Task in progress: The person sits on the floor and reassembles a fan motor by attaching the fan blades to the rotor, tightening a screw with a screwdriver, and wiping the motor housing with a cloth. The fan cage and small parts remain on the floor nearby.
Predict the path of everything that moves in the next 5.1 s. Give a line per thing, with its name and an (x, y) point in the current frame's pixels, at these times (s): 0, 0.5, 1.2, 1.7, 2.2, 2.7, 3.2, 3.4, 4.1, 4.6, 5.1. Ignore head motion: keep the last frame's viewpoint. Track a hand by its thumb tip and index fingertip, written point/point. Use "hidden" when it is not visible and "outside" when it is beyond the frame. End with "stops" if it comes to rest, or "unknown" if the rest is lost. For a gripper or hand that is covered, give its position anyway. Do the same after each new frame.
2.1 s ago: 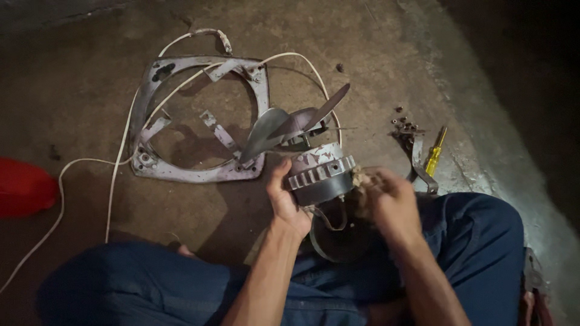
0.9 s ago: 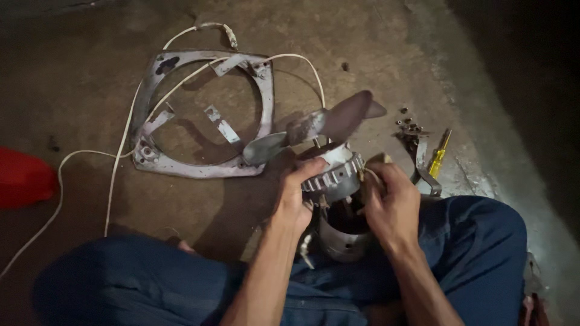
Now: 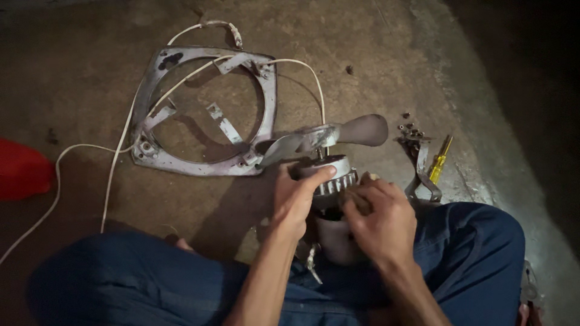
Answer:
fan motor with blades: (327, 175) (328, 171) (327, 171) (327, 171) (333, 171) (341, 172) (341, 172) (341, 172) (331, 170) stops
tan cloth rag: (361, 195) (358, 190) (356, 191) (352, 196) (383, 201) (352, 280) (345, 261) (338, 263) (351, 253) (348, 254) (343, 251)
left hand: (333, 172)/(318, 157) (334, 168)/(315, 156) (330, 169)/(320, 156) (329, 167)/(322, 157) (315, 171)/(299, 165) (332, 231)/(328, 223) (323, 218)/(323, 197) (323, 208)/(322, 205) (336, 210)/(329, 187) (323, 203)/(324, 178) (329, 192)/(329, 174)
right hand: (347, 199)/(351, 188) (354, 178)/(355, 167) (353, 191)/(352, 172) (351, 193)/(347, 172) (402, 181)/(396, 177) (343, 228)/(335, 225) (345, 212)/(335, 218) (336, 226)/(337, 219) (351, 181)/(353, 170) (349, 181)/(353, 170) (346, 188)/(353, 177)

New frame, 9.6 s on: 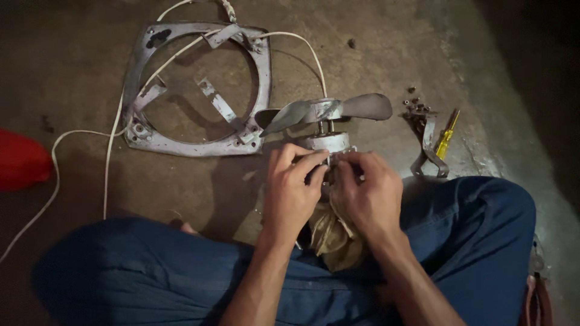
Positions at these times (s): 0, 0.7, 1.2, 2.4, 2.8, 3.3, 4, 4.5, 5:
right hand: (341, 161)/(344, 156) (342, 155)/(345, 151) (343, 159)/(344, 154) (341, 159)/(344, 153) (343, 158)/(343, 152) (341, 149)/(343, 145) (343, 156)/(346, 152) (342, 151)/(345, 146) (343, 150)/(349, 148)

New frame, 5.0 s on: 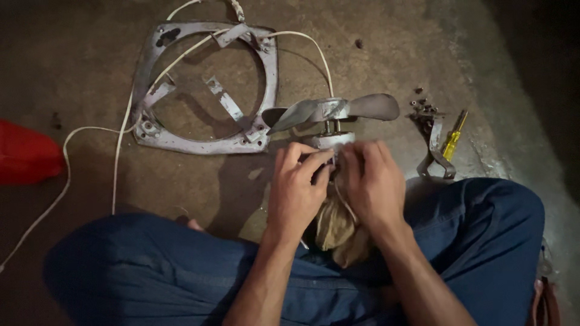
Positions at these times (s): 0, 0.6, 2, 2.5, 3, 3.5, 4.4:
tan cloth rag: (340, 225) (341, 227) (340, 225) (366, 220) (351, 226) (348, 222) (346, 225)
right hand: (348, 149)/(354, 147) (347, 156)/(351, 152) (347, 150)/(351, 146) (397, 163)/(389, 162) (357, 153)/(357, 145) (353, 156)/(350, 144) (351, 158)/(352, 150)

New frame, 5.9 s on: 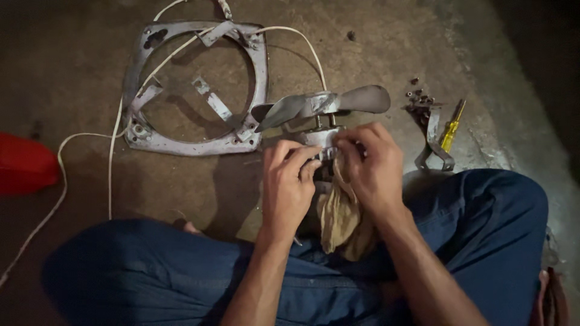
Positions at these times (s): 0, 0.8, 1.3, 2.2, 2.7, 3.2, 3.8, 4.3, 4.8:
tan cloth rag: (343, 216) (340, 214) (340, 217) (340, 223) (342, 220) (338, 210) (337, 219) (339, 215) (369, 208)
right hand: (343, 146)/(340, 139) (345, 143)/(344, 136) (347, 146)/(344, 139) (347, 153)/(344, 148) (347, 148)/(345, 142) (346, 142)/(344, 136) (344, 154)/(341, 146) (346, 147)/(343, 143) (406, 153)/(406, 145)

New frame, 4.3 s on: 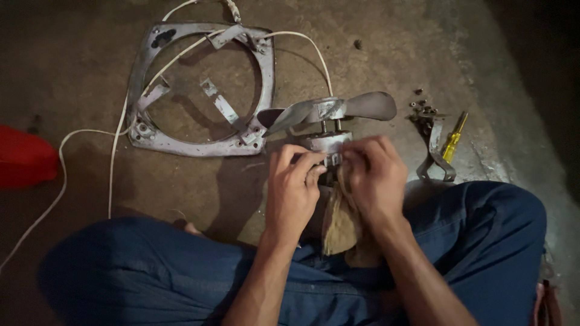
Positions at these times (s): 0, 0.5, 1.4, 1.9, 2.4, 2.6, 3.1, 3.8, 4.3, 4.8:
tan cloth rag: (343, 220) (373, 214) (359, 222) (364, 219) (367, 217) (364, 217) (361, 218) (368, 217) (364, 221) (362, 217)
left hand: (319, 170)/(323, 155) (322, 169)/(322, 154) (335, 165)/(337, 147) stops
right hand: (353, 154)/(349, 149) (411, 161)/(411, 154) (354, 153)/(356, 138) (356, 150)/(359, 138) (351, 148)/(354, 138) (356, 155)/(356, 146) (356, 151)/(357, 143) (356, 151)/(357, 141) (358, 160)/(356, 148) (357, 149)/(358, 141)

